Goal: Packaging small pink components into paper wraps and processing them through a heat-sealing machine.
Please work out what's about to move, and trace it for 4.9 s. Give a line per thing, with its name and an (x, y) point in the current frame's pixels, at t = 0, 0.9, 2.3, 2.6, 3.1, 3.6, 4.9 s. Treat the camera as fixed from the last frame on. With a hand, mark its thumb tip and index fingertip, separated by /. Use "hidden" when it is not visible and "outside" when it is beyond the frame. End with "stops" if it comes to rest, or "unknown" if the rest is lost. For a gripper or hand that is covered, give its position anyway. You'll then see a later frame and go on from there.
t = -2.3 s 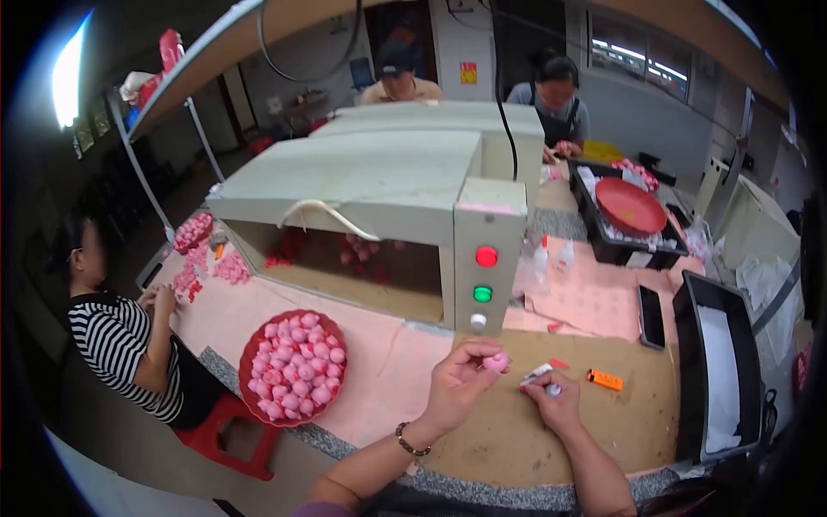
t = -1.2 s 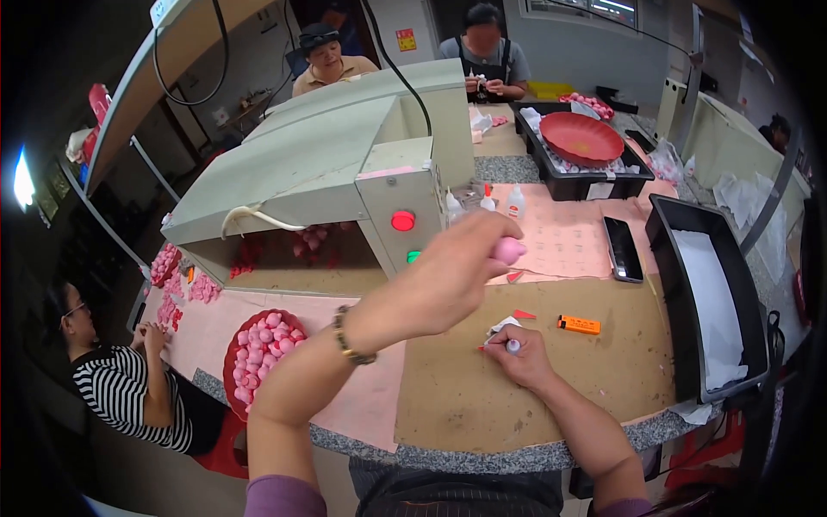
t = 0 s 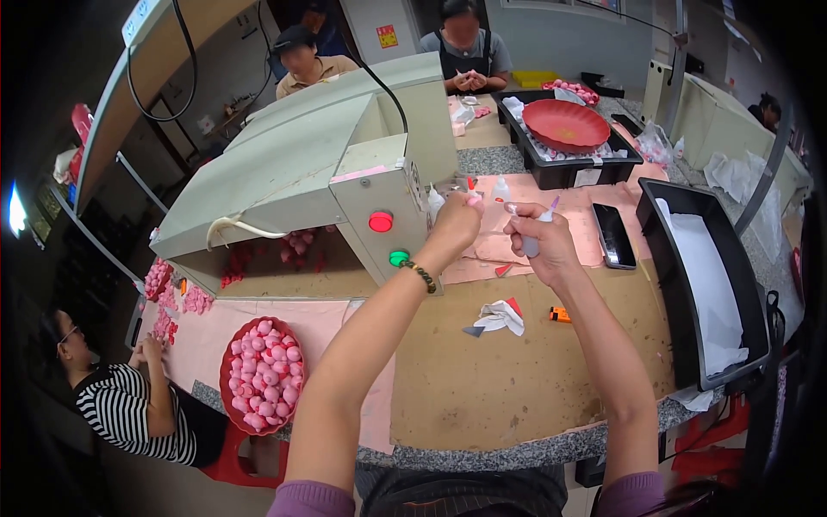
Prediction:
small pink toy figure with red part: hidden hidden (491, 339) (489, 338) (492, 341) (491, 342) (471, 329)
small glue bottle with purple nozzle: (534, 238) (490, 370) (528, 337) (526, 335) (526, 341) (526, 343) (537, 312)
clear plastic bag with pink pieces: (483, 226) (459, 243) stops
left hand: (477, 204)/(476, 206) (311, 249)/(306, 241) (490, 351)/(494, 325) (488, 351)/(487, 323) (490, 352)/(492, 329) (489, 354)/(490, 329) (483, 337)/(474, 319)
right hand: (513, 221)/(508, 211) (481, 385)/(469, 356) (501, 349)/(508, 339) (501, 348)/(507, 339) (499, 350)/(506, 339) (500, 349)/(504, 340) (526, 339)/(530, 326)

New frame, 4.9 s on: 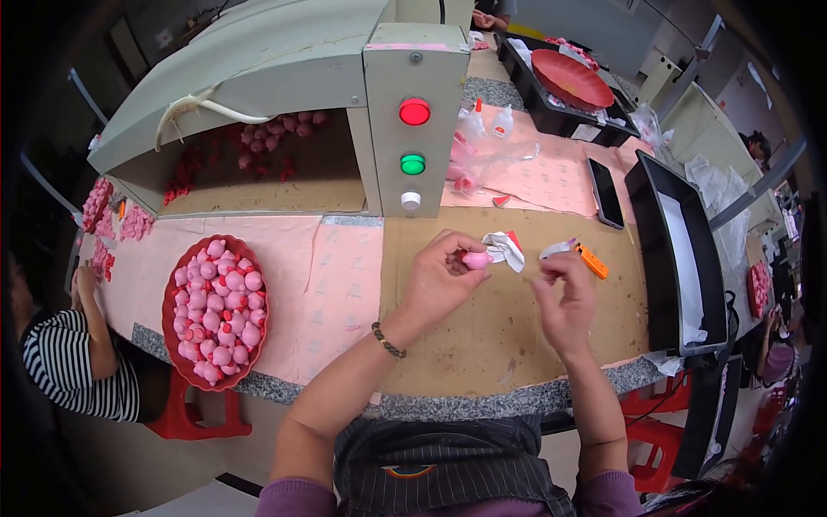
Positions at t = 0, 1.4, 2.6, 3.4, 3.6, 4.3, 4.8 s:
small pink toy figure with red part: (476, 260) (456, 271) (471, 284) (463, 287) (462, 287) (459, 279) (472, 285)
left hand: (487, 270)/(481, 249) (456, 275)/(458, 262) (460, 289)/(465, 280) (465, 299)/(463, 277) (464, 300)/(463, 278) (454, 283)/(456, 270) (459, 289)/(450, 286)
right hand: (538, 278)/(546, 264) (468, 284)/(475, 255) (463, 298)/(474, 267) (467, 294)/(468, 269) (468, 296)/(469, 272) (457, 304)/(467, 264) (460, 307)/(465, 267)

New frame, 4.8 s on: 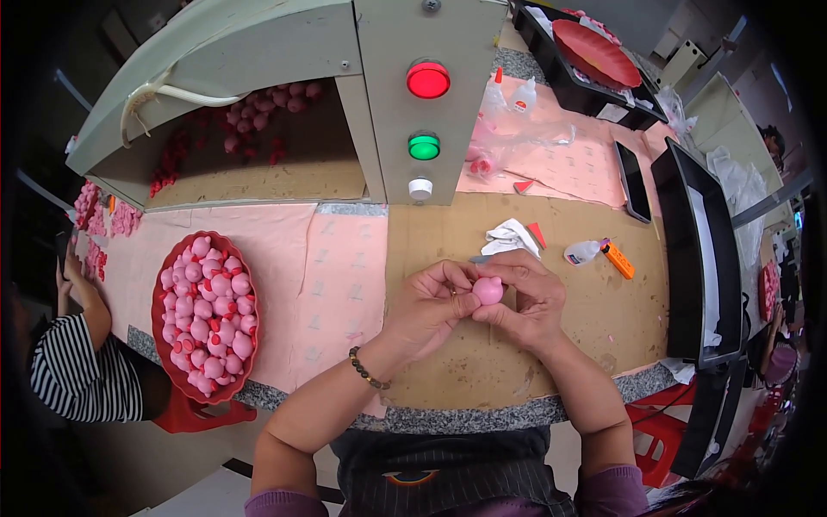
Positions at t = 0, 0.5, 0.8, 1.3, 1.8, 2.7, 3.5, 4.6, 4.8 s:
small pink toy figure with red part: (487, 291) (478, 297) (458, 277) (441, 256) (447, 266) (464, 275) (464, 290) stops
small grey and red sandpaper piece: (479, 260) (479, 260) (479, 260) (477, 260) (493, 255) (486, 277) (474, 292) (489, 271) hidden
left hand: (472, 294)/(462, 290) (467, 289)/(474, 267) (449, 267)/(471, 242) (418, 232)/(453, 232) (426, 239)/(460, 242) (448, 256)/(471, 261) (452, 258)/(471, 288) (445, 260)/(461, 286) (442, 259)/(460, 284)
right hand: (474, 316)/(480, 270) (468, 317)/(472, 269) (529, 251)/(530, 235) (488, 265)/(490, 254) (502, 259)/(497, 246) (496, 271)/(498, 266) (481, 284)/(484, 280) (487, 272)/(495, 268) (477, 289)/(479, 287)

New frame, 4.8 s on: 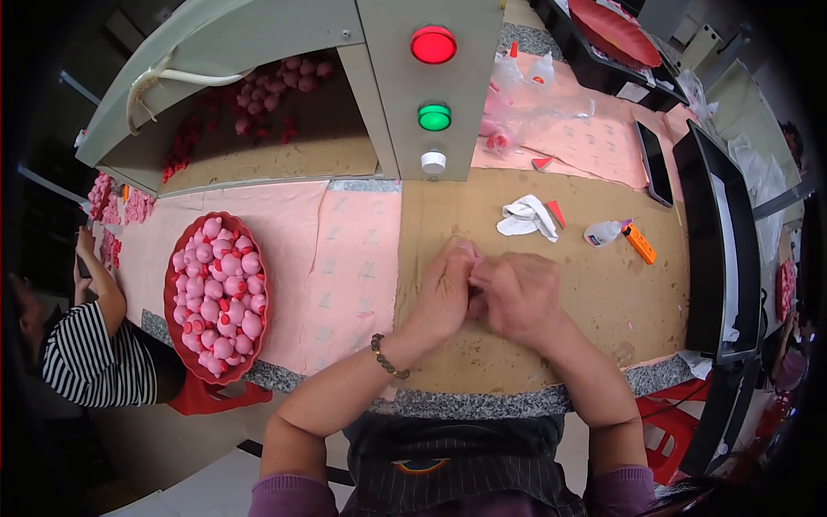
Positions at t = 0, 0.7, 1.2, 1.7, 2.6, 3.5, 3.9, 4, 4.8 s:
small pink toy figure with red part: (474, 269) (494, 269) (493, 276) (489, 283) (487, 288) (493, 265) hidden hidden hidden
left hand: (459, 236)/(477, 263) (486, 255)/(499, 232) (490, 266)/(499, 236) (485, 268)/(498, 242) (492, 281)/(499, 251) (487, 265)/(496, 252) (418, 253)/(425, 247) (414, 247)/(418, 244) (410, 243)/(411, 248)
right hand: (494, 269)/(497, 266) (475, 294)/(484, 254) (475, 296)/(485, 266) (477, 305)/(479, 275) (475, 306)/(482, 283) (485, 287)/(513, 264) (428, 273)/(447, 258) (425, 277)/(444, 263) (424, 272)/(445, 267)

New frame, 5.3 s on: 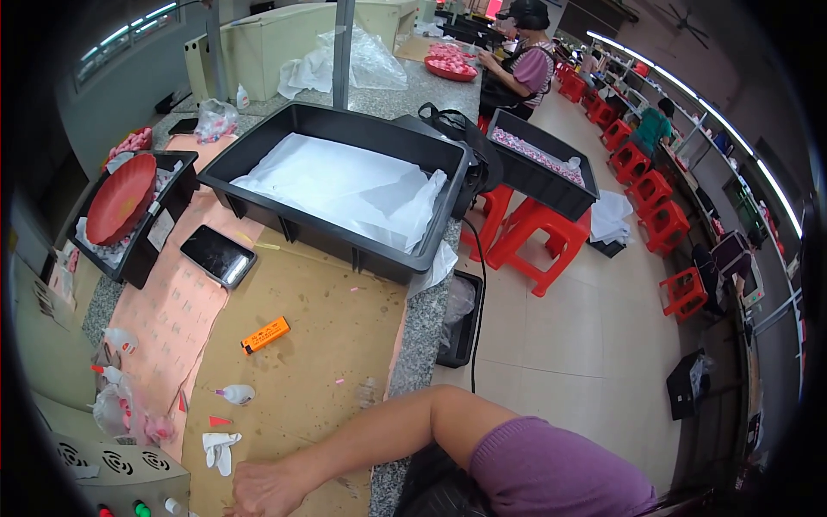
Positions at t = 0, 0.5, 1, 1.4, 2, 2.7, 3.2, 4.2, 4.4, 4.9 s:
small pink toy figure with red part: hidden hidden outside (260, 510) (234, 503) (230, 504) (258, 497) (251, 494) (248, 492) (252, 498)
small grey and red sandpaper piece: hidden hidden hidden hidden hidden (247, 484) (229, 471) (246, 500) (250, 506) (232, 477)
left hand: outside outside outside (252, 508)/(252, 505) (225, 510)/(225, 499) (228, 512)/(221, 502) (253, 504)/(241, 484) (245, 500)/(242, 483) (242, 498)/(238, 481) (252, 505)/(238, 485)
right hand: outside/(260, 515) outside outside/(260, 513) outside/(268, 499) (234, 492)/(243, 485) (237, 477)/(223, 473) (225, 462)/(224, 465) (231, 469)/(230, 473) (240, 489)/(240, 492) (228, 468)/(228, 471)

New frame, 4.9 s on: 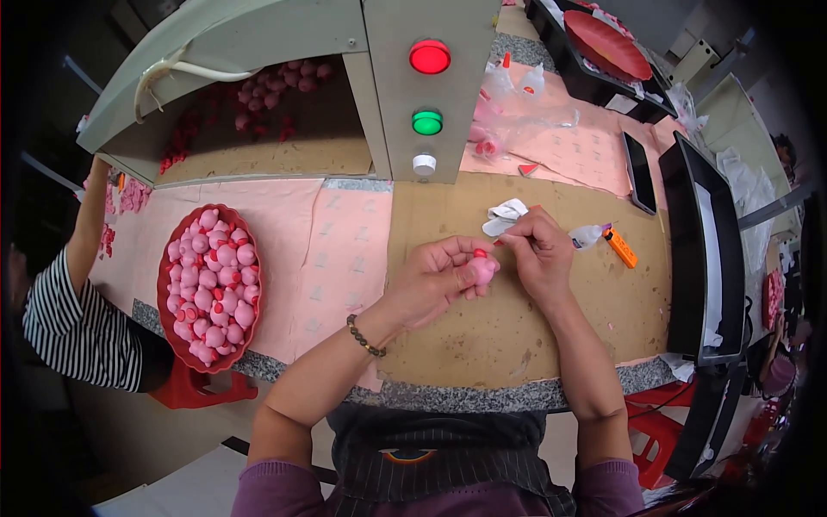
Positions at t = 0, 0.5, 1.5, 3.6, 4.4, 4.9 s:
small pink toy figure with red part: (482, 268) (470, 258) (471, 258) (461, 271) (453, 241) (469, 246)
small grey and red sandpaper piece: (499, 242) (505, 236) (496, 243) (472, 277) (481, 252) (489, 242)
left hand: (476, 269)/(488, 249) (477, 277)/(475, 244) (475, 275)/(477, 248) (457, 240)/(467, 262) (438, 233)/(464, 221) (456, 253)/(464, 231)
right hand: (507, 236)/(509, 237) (516, 228)/(515, 228) (503, 241)/(507, 245) (491, 250)/(501, 256) (488, 242)/(493, 247) (496, 237)/(500, 240)

